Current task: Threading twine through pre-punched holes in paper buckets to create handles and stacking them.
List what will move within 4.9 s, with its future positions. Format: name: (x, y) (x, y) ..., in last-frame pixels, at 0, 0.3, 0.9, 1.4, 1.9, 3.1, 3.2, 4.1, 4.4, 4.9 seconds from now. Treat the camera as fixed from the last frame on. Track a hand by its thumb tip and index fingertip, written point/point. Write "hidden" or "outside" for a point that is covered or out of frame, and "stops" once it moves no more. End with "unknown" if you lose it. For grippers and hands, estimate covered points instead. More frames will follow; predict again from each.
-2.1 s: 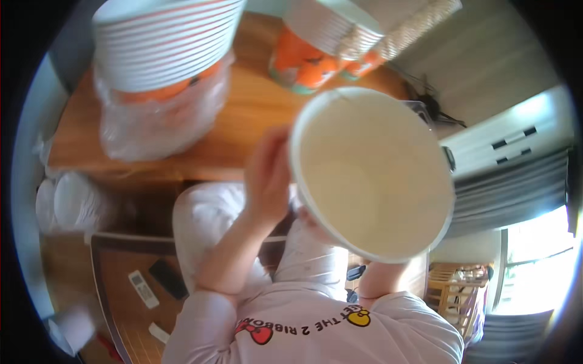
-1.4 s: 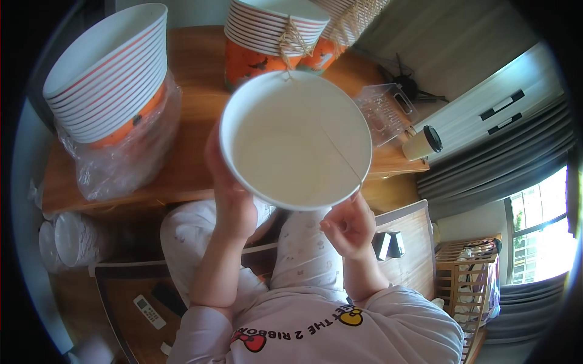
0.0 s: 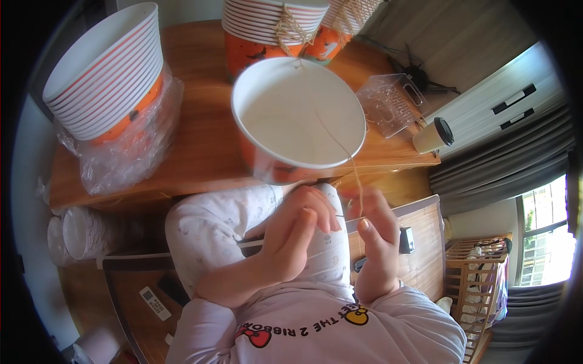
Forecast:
left hand: (315, 212)/(328, 227) (326, 218)/(331, 214) (323, 218)/(324, 203) (323, 213)/(317, 212) (295, 193)/(289, 195) (301, 182)/(313, 175) (301, 177)/(313, 177) (312, 194)/(312, 185) (312, 198)/(315, 187) (308, 197)/(312, 182)
right hand: (348, 229)/(343, 223) (323, 236)/(354, 208) (334, 203)/(366, 199) (328, 205)/(332, 196) (337, 192)/(361, 162) (311, 225)/(316, 215) (314, 228)/(319, 219) (313, 217)/(326, 210) (311, 214)/(331, 204) (320, 189)/(342, 184)

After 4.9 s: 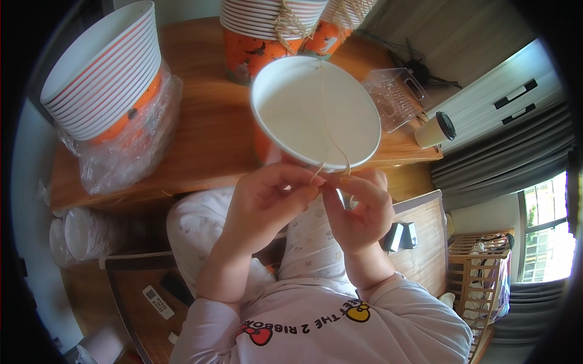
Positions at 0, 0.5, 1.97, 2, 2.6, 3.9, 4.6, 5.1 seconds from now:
piece of twine: (340, 150) (341, 150) (325, 144) (325, 144) (325, 146) (327, 149) (334, 160) (338, 157)
left hand: (310, 192)/(314, 177) (314, 200)/(313, 177) (296, 185)/(291, 177) (296, 186)/(291, 178) (298, 186)/(298, 179) (298, 186)/(300, 184) (309, 186)/(313, 173) (309, 188)/(312, 177)
right hand: (322, 184)/(344, 179) (316, 196)/(335, 193) (310, 185)/(330, 180) (309, 183)/(329, 178) (317, 182)/(354, 191) (321, 185)/(329, 184) (329, 192)/(370, 195) (318, 188)/(352, 182)

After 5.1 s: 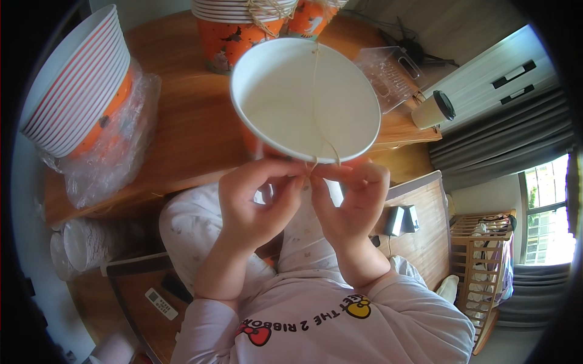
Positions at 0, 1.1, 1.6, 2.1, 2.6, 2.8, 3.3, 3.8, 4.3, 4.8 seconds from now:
orange paper bucket: (304, 104) (306, 106) (305, 103) (308, 107) (297, 109) (292, 110) (330, 51) outside outside outside
piece of twine: (328, 144) (332, 144) (334, 145) (373, 130) (323, 176) (319, 174) (299, 103) (279, 40) outside outside
left hand: (298, 179)/(300, 168) (300, 194)/(301, 183) (304, 171)/(303, 161) (298, 174)/(297, 168) (308, 187)/(304, 178) (298, 187)/(294, 185) (187, 155)/(198, 170) (193, 139)/(202, 154) (202, 136)/(206, 156) (199, 138)/(204, 157)
right hand: (309, 179)/(345, 170) (309, 200)/(337, 174) (313, 203)/(323, 189) (378, 125)/(370, 105) (355, 68)/(321, 73) (370, 81)/(344, 79) (390, 56)/(377, 41) outside outside outside

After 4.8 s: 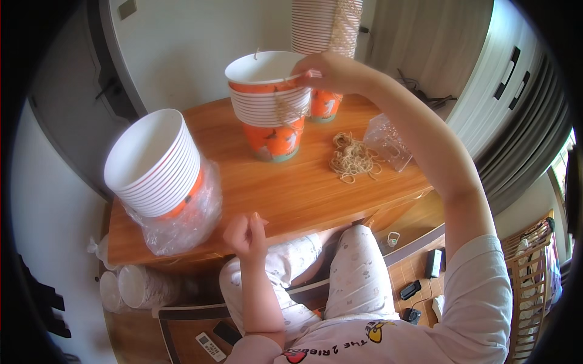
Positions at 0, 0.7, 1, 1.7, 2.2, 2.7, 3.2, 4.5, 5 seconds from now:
orange paper bucket: (143, 149) (143, 149) (143, 149) (143, 149) (143, 149) (143, 149) (143, 149) (151, 140) (154, 130)
left hand: (257, 213)/(261, 226) (259, 212)/(262, 224) (258, 212)/(263, 224) (259, 213)/(263, 225) (259, 213)/(263, 225) (258, 214)/(263, 226) (260, 213)/(264, 225) (248, 190)/(231, 190) (256, 183)/(232, 178)
right hand: (303, 83)/(292, 77) (299, 82)/(283, 75) (298, 83)/(279, 76) (292, 89)/(282, 85) (277, 94)/(277, 86) (283, 101)/(280, 86) (288, 106)/(280, 89) (163, 171)/(168, 161) (168, 157)/(175, 142)

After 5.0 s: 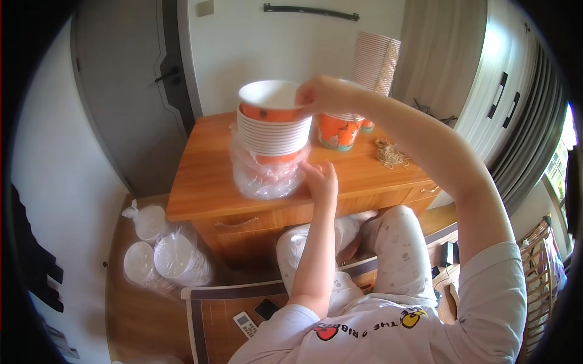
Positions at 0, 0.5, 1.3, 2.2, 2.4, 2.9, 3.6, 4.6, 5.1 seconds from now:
orange paper bucket: (275, 101) (354, 123) (421, 231) (421, 204) (409, 200) (410, 185) (391, 144) (348, 158) (353, 155)
left hand: (327, 162)/(306, 159) (322, 159)/(305, 150) (394, 289)/(349, 208) (408, 239)/(365, 193) (397, 238)/(356, 194) (395, 211)/(362, 181) (383, 169)/(347, 134) (338, 203)/(332, 188) (338, 197)/(327, 170)
right hand: (299, 116)/(301, 110) (411, 87)/(406, 78) (476, 245)/(468, 237) (449, 207)/(444, 201) (437, 202)/(431, 197) (432, 188)/(427, 184) (416, 154)/(409, 149) (431, 143)/(432, 139) (398, 165)/(397, 160)

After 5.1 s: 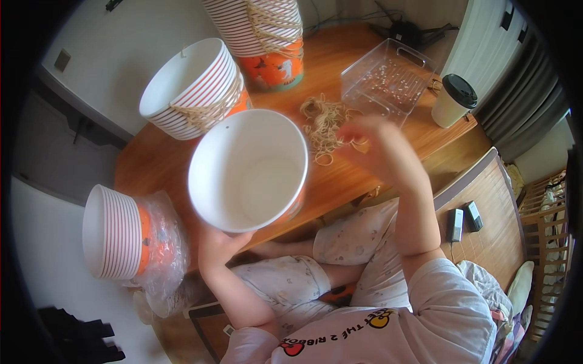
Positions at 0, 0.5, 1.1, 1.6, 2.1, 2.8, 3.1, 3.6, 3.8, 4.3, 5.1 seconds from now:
piece of twine: hidden (331, 153) (344, 211) (363, 253) (390, 238) (412, 190) (371, 174) (347, 228) (363, 242) (314, 221) (341, 198)
left hand: (254, 231)/(230, 194) (262, 322)/(248, 310) (367, 281)/(372, 264) (347, 233)/(353, 221) (342, 169)/(345, 154) (350, 199)/(338, 163) (350, 264)/(354, 244) (283, 278)/(304, 232) (306, 267)/(318, 233) (300, 283)/(312, 281) (317, 275)/(317, 260)
right hand: (347, 150)/(345, 140) (339, 187)/(342, 181) (387, 326)/(382, 315) (476, 324)/(463, 329) (546, 254)/(538, 282) (439, 233)/(434, 221) (387, 230)/(391, 218) (319, 271)/(324, 261) (317, 276)/(322, 266) (322, 257)/(326, 245) (319, 270)/(303, 255)

